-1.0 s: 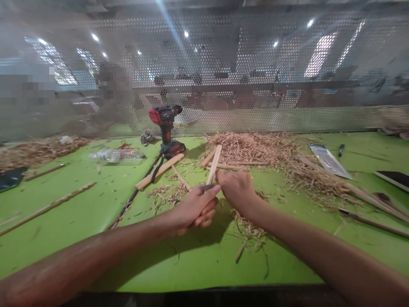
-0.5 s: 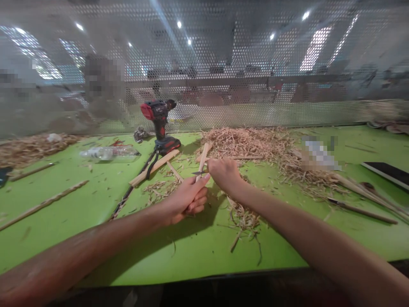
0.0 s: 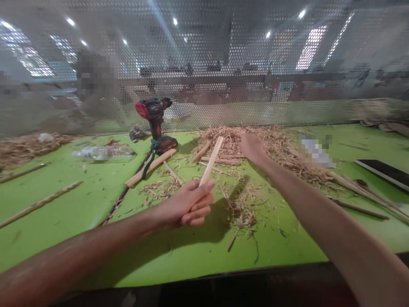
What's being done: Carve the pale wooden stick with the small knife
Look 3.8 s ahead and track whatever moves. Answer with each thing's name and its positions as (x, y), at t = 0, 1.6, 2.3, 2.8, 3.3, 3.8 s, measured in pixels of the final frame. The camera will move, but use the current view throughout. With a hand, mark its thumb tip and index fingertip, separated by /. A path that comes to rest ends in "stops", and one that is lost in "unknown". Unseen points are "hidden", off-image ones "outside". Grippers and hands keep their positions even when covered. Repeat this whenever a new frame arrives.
pale wooden stick: (208, 171) (212, 178) (205, 173) (202, 173) (210, 180) (205, 174)
left hand: (218, 184)/(201, 206) (222, 192)/(209, 209) (219, 182)/(207, 197) (217, 179)/(205, 195) (221, 188)/(207, 208) (220, 187)/(205, 202)
right hand: (236, 141)/(237, 147) (257, 129)/(261, 138) (224, 172)/(220, 176) (221, 173)/(217, 176) (246, 141)/(243, 147) (222, 183)/(217, 188)

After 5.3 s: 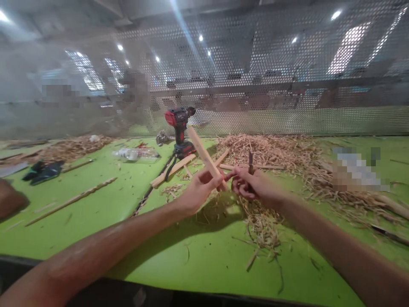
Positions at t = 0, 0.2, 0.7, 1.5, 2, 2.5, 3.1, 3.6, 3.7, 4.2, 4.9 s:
pale wooden stick: (207, 159) (193, 166) (224, 202) (219, 182) (217, 177) (225, 185) (216, 184) (220, 189) (227, 195) (216, 175) (219, 179)
small knife: (251, 167) (248, 170) (267, 160) (238, 168) (225, 172) (227, 173) (229, 174) (236, 171) (237, 170) (244, 167) (232, 170)
left hand: (224, 175)/(224, 178) (224, 181)/(223, 177) (230, 183)/(232, 205) (230, 186)/(220, 202) (227, 179)/(219, 194) (234, 194)/(225, 205) (229, 186)/(220, 195) (234, 198)/(223, 202) (236, 202)/(225, 205) (219, 175)/(216, 192) (221, 180)/(218, 193)
right hand: (232, 169)/(226, 181) (226, 175)/(220, 182) (240, 166)/(241, 172) (242, 164)/(244, 179) (236, 169)/(235, 174) (267, 148)/(264, 148) (241, 171)/(239, 175) (256, 165)/(252, 168) (270, 159)/(266, 161) (250, 167)/(243, 169) (243, 173)/(233, 169)

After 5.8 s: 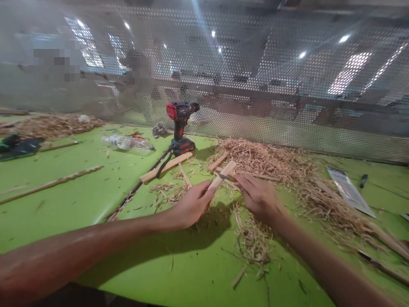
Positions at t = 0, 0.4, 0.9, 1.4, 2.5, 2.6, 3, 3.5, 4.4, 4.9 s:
pale wooden stick: (215, 184) (216, 185) (216, 183) (216, 184) (216, 185) (216, 186) (216, 188) (217, 187) (216, 189) (222, 194)
small knife: (230, 179) (272, 161) (224, 184) (228, 181) (224, 185) (223, 185) (235, 177) (255, 166) (224, 187) (267, 165)
left hand: (217, 187)/(211, 198) (218, 188)/(211, 205) (217, 185)/(211, 202) (219, 185)/(212, 203) (217, 186)/(208, 207) (217, 186)/(208, 207) (217, 188)/(210, 209) (215, 188)/(211, 203) (218, 190)/(209, 207) (219, 194)/(214, 210)
right hand: (240, 183)/(231, 178) (272, 163)/(265, 159) (231, 190)/(223, 183) (237, 186)/(227, 180) (230, 192)/(223, 185) (231, 192)/(224, 183) (240, 183)/(232, 177) (255, 170)/(247, 167) (231, 193)/(223, 185) (263, 166)/(257, 166)

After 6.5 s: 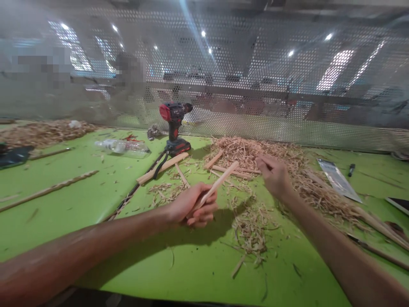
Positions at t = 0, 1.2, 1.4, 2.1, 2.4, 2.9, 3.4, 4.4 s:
pale wooden stick: (215, 186) (213, 184) (214, 183) (213, 179) (203, 182) (222, 192) (215, 175) (216, 184)
small knife: (258, 159) (230, 173) (232, 172) (247, 160) (236, 167) (253, 161) (227, 172) (241, 163)
left hand: (215, 191)/(208, 202) (215, 186)/(208, 200) (215, 187)/(207, 199) (216, 184)/(220, 185) (218, 187)/(227, 179) (223, 195)/(214, 210) (217, 179)/(209, 195) (223, 194)/(214, 206)
right hand: (257, 159)/(251, 159) (236, 178)/(227, 172) (239, 176)/(230, 173) (248, 161)/(242, 169) (231, 173)/(231, 183) (242, 168)/(242, 173) (232, 175)/(226, 172) (246, 166)/(242, 168)

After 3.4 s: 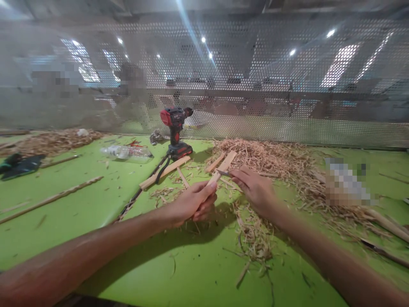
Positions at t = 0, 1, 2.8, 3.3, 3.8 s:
pale wooden stick: (215, 178) (218, 187) hidden hidden (284, 202)
small knife: (229, 175) (243, 165) (269, 150) (261, 151) (271, 156)
left hand: (218, 183)/(210, 199) (225, 198)/(216, 211) unknown
right hand: (233, 178)/(228, 175) (248, 168)/(244, 170) (272, 153)/(263, 153) (242, 172)/(234, 161) (271, 154)/(267, 166)

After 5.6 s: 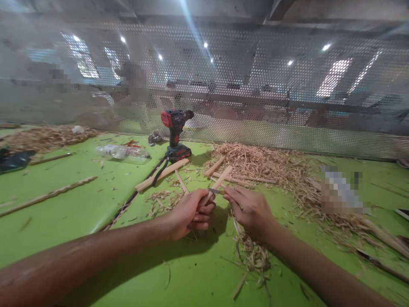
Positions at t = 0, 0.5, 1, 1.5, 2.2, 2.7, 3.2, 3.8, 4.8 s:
pale wooden stick: (213, 189) (215, 193) (214, 193) (215, 192) (214, 188) (213, 189) (213, 191) (212, 192) (216, 199)
small knife: (220, 192) (260, 168) (224, 188) (227, 186) (270, 165) (222, 186) (232, 181) (236, 177) (268, 167)
left hand: (214, 194)/(210, 200) (215, 197)/(208, 208) (215, 194)/(207, 207) (215, 193)/(208, 208) (213, 189)/(204, 207) (216, 190)/(209, 206) (216, 192)/(210, 203) (216, 191)/(209, 203) (216, 199)/(209, 208)
right hand: (226, 197)/(221, 191) (254, 172)/(247, 169) (231, 192)/(223, 186) (236, 189)/(230, 182) (268, 163)/(262, 161) (229, 190)/(223, 184) (237, 184)/(229, 182) (240, 181)/(231, 178) (266, 167)/(260, 167)

